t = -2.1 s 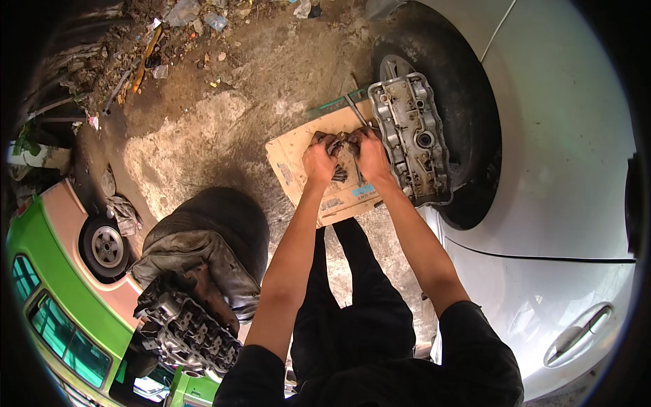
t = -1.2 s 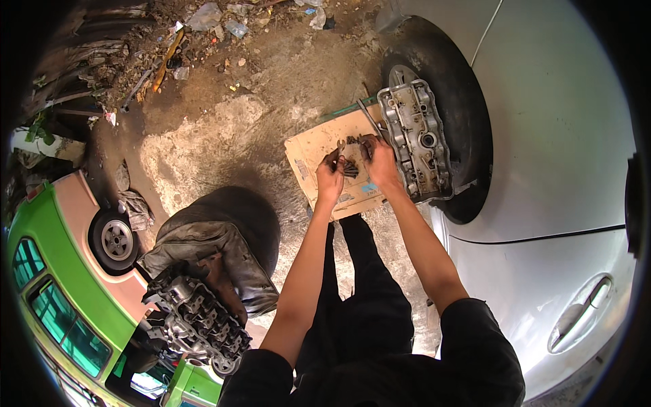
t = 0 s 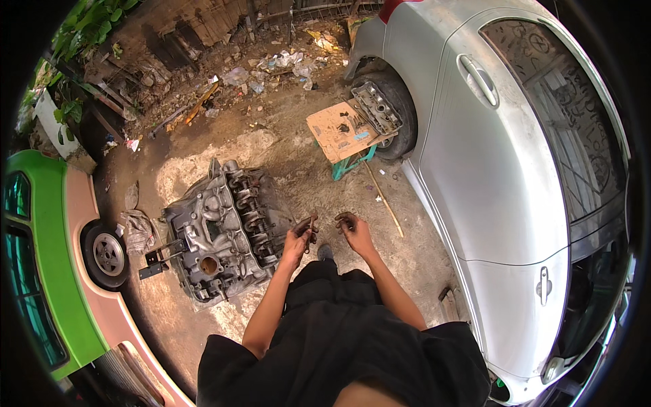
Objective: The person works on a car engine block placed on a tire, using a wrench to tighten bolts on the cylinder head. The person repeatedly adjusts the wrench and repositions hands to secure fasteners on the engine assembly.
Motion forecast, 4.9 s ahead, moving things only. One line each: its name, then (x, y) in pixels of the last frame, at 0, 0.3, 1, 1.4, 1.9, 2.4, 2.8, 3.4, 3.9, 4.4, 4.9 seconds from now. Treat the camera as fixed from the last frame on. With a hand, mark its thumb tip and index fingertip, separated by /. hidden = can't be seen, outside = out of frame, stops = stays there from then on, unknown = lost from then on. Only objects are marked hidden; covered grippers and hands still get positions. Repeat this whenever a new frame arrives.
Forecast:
metal combination wrench: (310, 228) (290, 258) (188, 310) (184, 299) (197, 281) (202, 289) (201, 290) (209, 290) (191, 278) (191, 282) (205, 295)
left hand: (312, 231)/(315, 221) (292, 259)/(295, 248) (189, 313)/(186, 299) (183, 299)/(186, 291) (198, 285)/(202, 285) (205, 292)/(209, 294) (203, 292)/(207, 291) (212, 295)/(214, 293) (193, 278)/(197, 278) (193, 282)/(198, 282) (208, 303)/(210, 297)
right hand: (342, 224)/(339, 219) (328, 259)/(324, 253) (244, 315)/(240, 311) (212, 292)/(211, 285) (214, 276)/(216, 267) stops

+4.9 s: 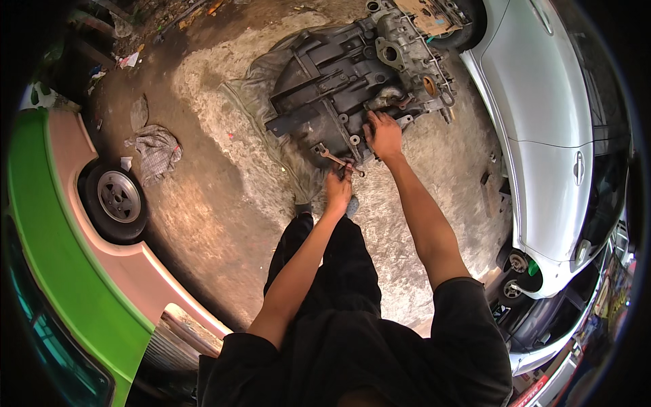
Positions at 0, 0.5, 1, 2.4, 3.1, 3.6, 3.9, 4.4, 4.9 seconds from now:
metal combination wrench: (341, 162) (348, 165) (327, 152) (300, 152) (262, 93) (264, 71) (271, 51) (283, 48) (274, 86)
left hand: (347, 172)/(350, 163) (350, 172)/(353, 167) (338, 153)/(338, 151) (290, 147)/(297, 147) (261, 84)/(263, 92) (273, 69)/(265, 67) (278, 48)/(274, 53) (279, 46)/(277, 51) (285, 39)/(284, 49)
right hand: (366, 125)/(369, 113) (366, 125)/(370, 112) (365, 125)/(367, 114) (364, 130)/(367, 121) (312, 118)/(317, 109) (307, 119)/(320, 108) (303, 102)/(321, 92) (293, 57)/(293, 57) (285, 81)/(284, 85)

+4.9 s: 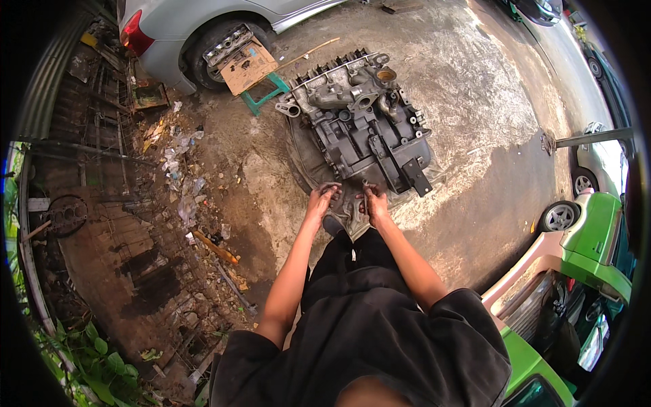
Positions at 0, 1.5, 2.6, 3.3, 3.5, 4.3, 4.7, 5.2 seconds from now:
metal combination wrench: (366, 195) (369, 185) (354, 185) (365, 180) (365, 180) (352, 186) stops
left hand: (336, 186)/(340, 187) (351, 169)/(353, 157) (347, 156)/(356, 147) (332, 162)/(332, 154) (317, 176)/(314, 169) (303, 181)/(305, 179) (302, 173)/(306, 171) (310, 177)/(314, 176)
right hand: (365, 186)/(364, 187) (368, 181)/(366, 179) (353, 185)/(354, 185) (365, 179)/(362, 184) (366, 179)/(364, 185) (346, 188)/(353, 181) (343, 191)/(345, 187) (345, 191)/(353, 186)

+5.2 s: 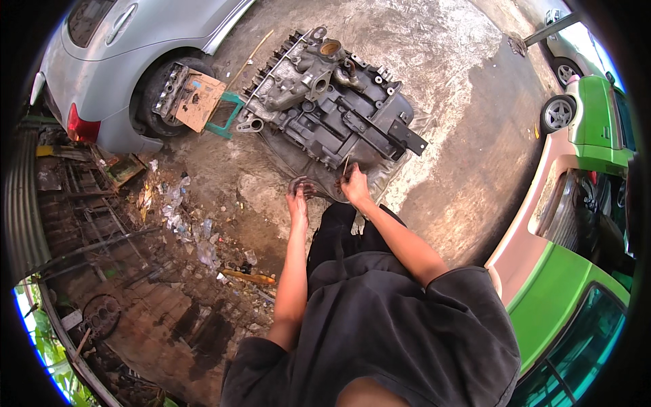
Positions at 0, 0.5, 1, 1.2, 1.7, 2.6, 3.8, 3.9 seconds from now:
metal combination wrench: (345, 170) (354, 170) (360, 160) (362, 156) (347, 168) (339, 175) (361, 161) (362, 161)
right hand: (343, 177)/(348, 170) (347, 177)/(353, 175) (362, 160)/(369, 161) (365, 158)/(372, 155) (345, 177)/(345, 171) (336, 174)/(338, 176) (354, 165)/(362, 169) (357, 164)/(364, 168)

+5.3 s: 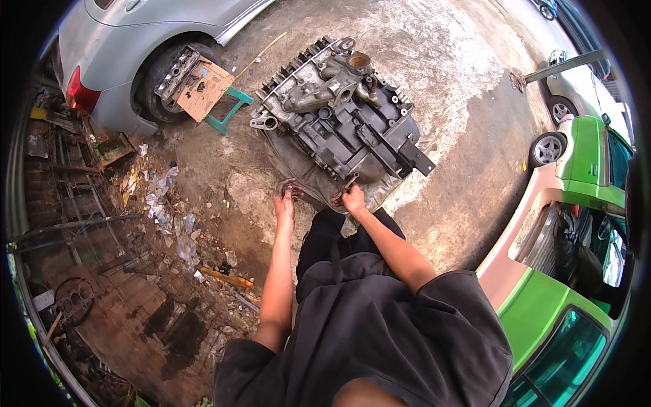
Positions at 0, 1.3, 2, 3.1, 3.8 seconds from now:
metal combination wrench: (349, 184) (360, 172) (360, 168) (344, 181) (364, 175)
left hand: (290, 183)/(294, 180) (312, 197)/(312, 192) (340, 181)/(329, 159) (328, 178)/(334, 162) (328, 175)/(335, 161)
right hand: (343, 187)/(345, 184) (359, 171)/(362, 175) (362, 169)/(364, 168) (341, 181)/(348, 179) (363, 181)/(364, 178)

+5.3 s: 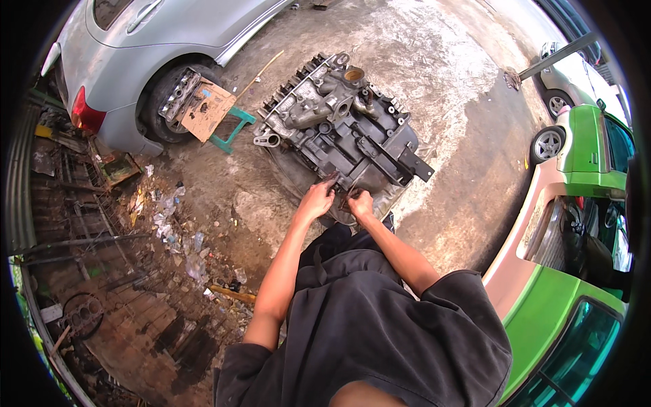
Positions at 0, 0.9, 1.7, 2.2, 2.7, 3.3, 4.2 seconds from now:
metal combination wrench: (352, 194) (376, 169) (347, 197) (371, 185) (364, 144) stops
left hand: (333, 190)/(337, 176) (331, 191)/(336, 177) (331, 189)/(337, 176) (323, 183)/(322, 177) (347, 191)/(345, 191) (353, 177)/(348, 183) (356, 177)/(357, 181)
right hand: (349, 197)/(354, 196) (374, 181)/(382, 179) (345, 198)/(352, 197) (373, 193)/(377, 193) (373, 149)/(368, 148) stops

